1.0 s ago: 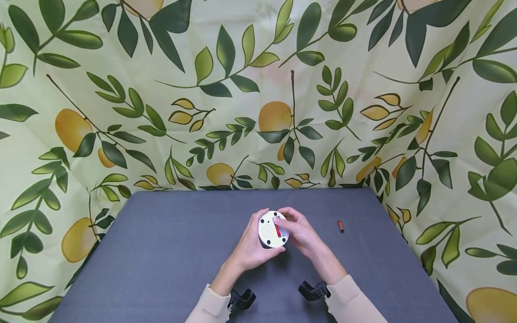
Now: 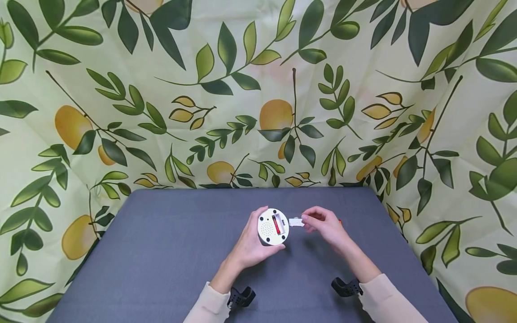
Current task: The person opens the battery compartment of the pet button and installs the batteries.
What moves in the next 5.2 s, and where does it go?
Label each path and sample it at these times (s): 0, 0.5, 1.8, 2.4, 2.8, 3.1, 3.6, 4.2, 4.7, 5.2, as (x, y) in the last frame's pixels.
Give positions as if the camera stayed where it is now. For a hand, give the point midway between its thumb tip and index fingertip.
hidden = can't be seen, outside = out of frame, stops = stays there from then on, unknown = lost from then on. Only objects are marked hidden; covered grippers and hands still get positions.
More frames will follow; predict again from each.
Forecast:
red and black battery: (341, 225) (341, 225) (341, 225) (341, 225) (341, 225) (341, 225) (342, 225) (335, 225) (326, 225) (318, 224)
right hand: (305, 219) (322, 215) (344, 219) (344, 224) (343, 226) (343, 227) (344, 227) (336, 227) (328, 227) (319, 227)

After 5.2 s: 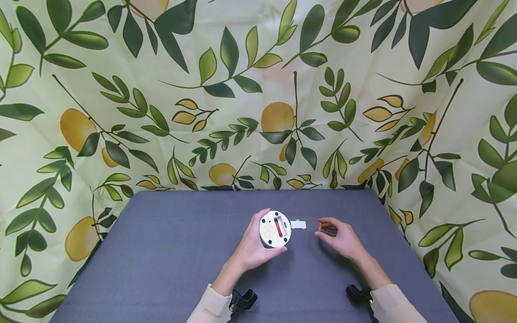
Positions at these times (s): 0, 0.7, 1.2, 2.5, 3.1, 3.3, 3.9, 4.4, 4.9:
red and black battery: (319, 226) (311, 224) (306, 222) (286, 225) (283, 227) (282, 225) stops
right hand: (321, 229) (311, 229) (306, 226) (285, 230) (283, 233) (285, 231) (285, 229) (285, 234) (283, 235)

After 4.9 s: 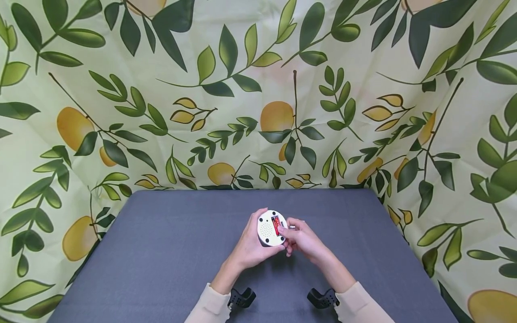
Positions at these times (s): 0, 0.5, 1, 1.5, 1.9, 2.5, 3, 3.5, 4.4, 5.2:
right hand: (283, 234) (285, 231) (294, 221) (298, 217) (298, 218) (300, 222) (299, 224) (299, 226) (297, 223) (297, 218)

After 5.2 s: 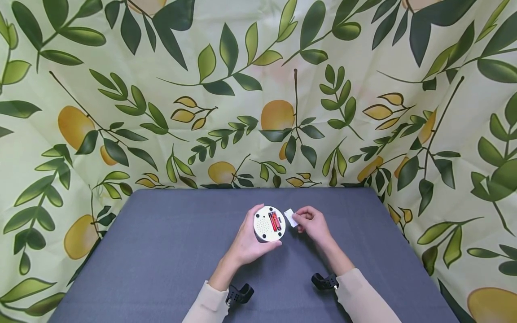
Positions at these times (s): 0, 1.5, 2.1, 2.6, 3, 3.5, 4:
white battery cover: (291, 218) (283, 219) (277, 222) stops
right hand: (297, 217) (288, 220) (284, 220) stops

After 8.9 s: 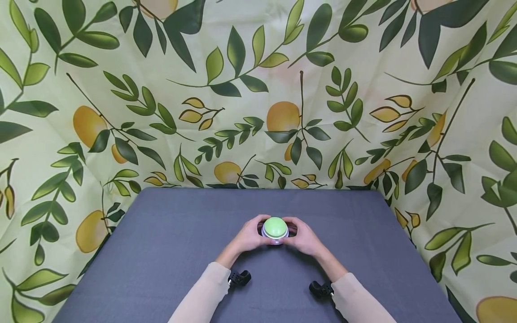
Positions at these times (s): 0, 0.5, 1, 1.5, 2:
left hand: (277, 231) (276, 234) (269, 232) (257, 227) (250, 231)
right hand: (282, 232) (282, 235) (289, 232) (302, 228) (310, 231)

